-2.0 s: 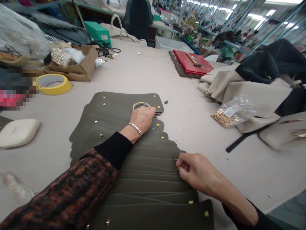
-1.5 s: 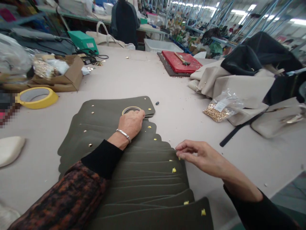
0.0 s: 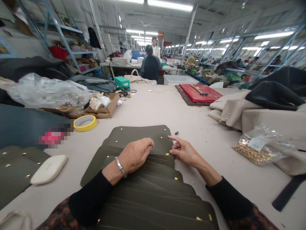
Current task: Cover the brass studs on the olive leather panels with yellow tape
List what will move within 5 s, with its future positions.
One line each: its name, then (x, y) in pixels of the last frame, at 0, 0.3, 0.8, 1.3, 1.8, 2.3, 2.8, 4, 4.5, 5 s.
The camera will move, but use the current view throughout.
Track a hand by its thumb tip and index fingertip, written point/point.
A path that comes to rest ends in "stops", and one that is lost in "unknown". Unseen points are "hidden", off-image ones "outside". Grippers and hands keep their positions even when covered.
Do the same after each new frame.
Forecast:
thin roll of yellow tape: (143, 146) (143, 144) (151, 145) (151, 149) (144, 141) (143, 140) (143, 140) (150, 144) (150, 141) (148, 142)
left hand: (150, 147)/(152, 148) (150, 144)/(153, 145) (159, 149)/(162, 134) (157, 149)/(157, 151) (156, 143)/(155, 144) (152, 144)/(153, 144) (151, 144)/(153, 144) (159, 151)/(161, 138) (161, 148)/(161, 151) (159, 149)/(159, 149)
right hand: (172, 152)/(168, 138) (178, 163)/(171, 151) (166, 149)/(161, 146) (165, 150)/(161, 152) (170, 140)/(171, 141) (166, 147)/(164, 149) (167, 149)/(164, 150) (164, 149)/(161, 150) (167, 141)/(166, 144) (168, 142)/(168, 145)

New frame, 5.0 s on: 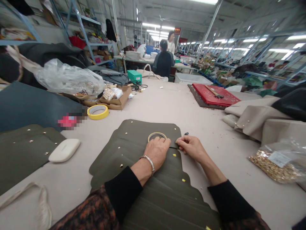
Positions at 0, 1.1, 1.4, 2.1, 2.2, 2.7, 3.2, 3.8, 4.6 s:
thin roll of yellow tape: (157, 139) (156, 138) (157, 137) (164, 142) (164, 142) (162, 144) (163, 141) (156, 139) (154, 138)
left hand: (168, 146)/(167, 147) (167, 142)/(167, 144) (167, 140)/(167, 143) (172, 146)/(177, 133) (173, 147)/(175, 132) (171, 146)/(172, 145) (174, 145)/(171, 147) (167, 146)/(166, 147) (165, 143)/(164, 143)
right hand: (177, 142)/(177, 145) (178, 139)/(175, 139) (177, 148)/(176, 151) (184, 143)/(178, 141) (181, 145)/(176, 141) (177, 146)/(173, 147) (181, 137)/(181, 139) (179, 138)/(179, 141) (180, 139)/(178, 141)

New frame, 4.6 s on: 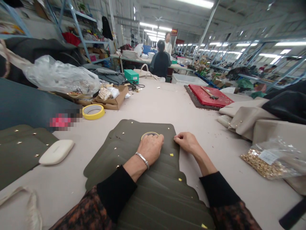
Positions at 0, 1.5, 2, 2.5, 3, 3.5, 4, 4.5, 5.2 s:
thin roll of yellow tape: (151, 139) (151, 135) (149, 132) (151, 132) (150, 138) (149, 139) (148, 136) (148, 137) (152, 145)
left hand: (162, 143)/(161, 143) (162, 137)/(161, 140) (158, 136)/(157, 135) (156, 140)/(158, 140) (155, 150)/(158, 149) (155, 151)/(158, 149) (154, 148)/(158, 146) (154, 148)/(158, 146) (158, 145)/(163, 144)
right hand: (177, 139)/(175, 141) (167, 138)/(165, 140) (173, 138)/(171, 138) (166, 147)/(167, 147) (170, 149)/(171, 152) (171, 148)/(170, 151) (171, 147)/(171, 150) (173, 149)/(171, 152) (173, 158)/(171, 162)

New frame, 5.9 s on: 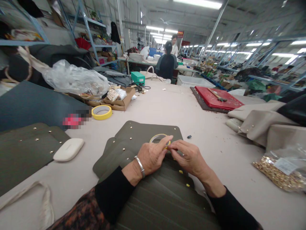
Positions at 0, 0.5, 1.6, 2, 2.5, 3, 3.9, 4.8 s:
thin roll of yellow tape: (160, 142) (156, 142) (154, 143) (154, 143) (155, 143) (157, 140) (159, 141) (158, 135)
left hand: (166, 151)/(171, 137) (166, 148)/(165, 152) (165, 152)/(164, 152) (165, 150)/(164, 152) (166, 150)/(166, 151) (168, 149)/(168, 150) (166, 147)/(170, 136) (163, 141)/(164, 141)
right hand: (174, 150)/(168, 150) (172, 148)/(169, 148) (180, 140)/(181, 133) (177, 143)/(175, 144) (178, 143)/(177, 145) (178, 151)/(179, 155) (173, 146)/(170, 147) (178, 148)/(176, 146)

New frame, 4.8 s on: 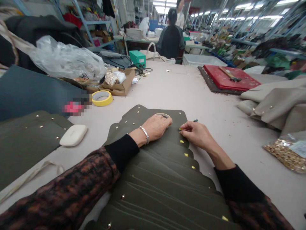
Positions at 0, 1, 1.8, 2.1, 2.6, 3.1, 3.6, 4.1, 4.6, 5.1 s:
thin roll of yellow tape: (162, 119) (154, 123) (153, 124) (153, 124) (152, 124) (154, 123) (158, 127) (159, 127) (156, 124) (156, 125)
left hand: (168, 126)/(169, 126) (162, 130)/(163, 129) (162, 132)/(163, 131) (162, 132)/(163, 131) (162, 132)/(164, 131) (164, 131)/(165, 131) (166, 133)/(172, 119) (167, 133)/(168, 132) (167, 133)/(167, 134) (165, 134)/(165, 135)
right hand: (183, 133)/(181, 131) (181, 129)/(179, 128) (180, 137)/(181, 141) (179, 136)/(179, 139) (182, 137)/(178, 139) (181, 140)/(179, 144) (175, 131)/(171, 127) (174, 133)/(170, 134) (181, 124)/(182, 125) (181, 126)/(180, 129)

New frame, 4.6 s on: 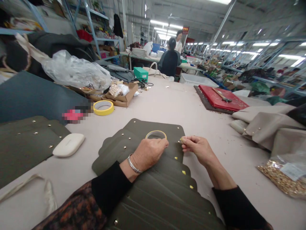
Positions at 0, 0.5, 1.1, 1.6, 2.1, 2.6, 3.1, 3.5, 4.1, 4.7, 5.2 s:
thin roll of yellow tape: (156, 137) (156, 139) (155, 139) (160, 139) (159, 141) (158, 140) (152, 136) (159, 129) (156, 130) (157, 128) (157, 127)
left hand: (167, 148)/(166, 148) (164, 149)/(164, 150) (165, 148)/(165, 149) (167, 144)/(169, 145) (169, 147)/(172, 132) (167, 144)/(166, 147) (161, 138)/(161, 139) (165, 136)/(165, 136) (164, 138)/(166, 135) (165, 138)/(168, 136) (165, 140)/(169, 136)
right hand: (180, 139)/(181, 140) (179, 141)/(178, 144) (181, 142)/(179, 142) (178, 149)/(178, 154) (173, 146)/(169, 144) (174, 145)/(171, 146) (182, 135)/(182, 132) (168, 136)/(166, 126) (174, 134)/(171, 121) (166, 140)/(164, 127) (169, 134)/(170, 122)

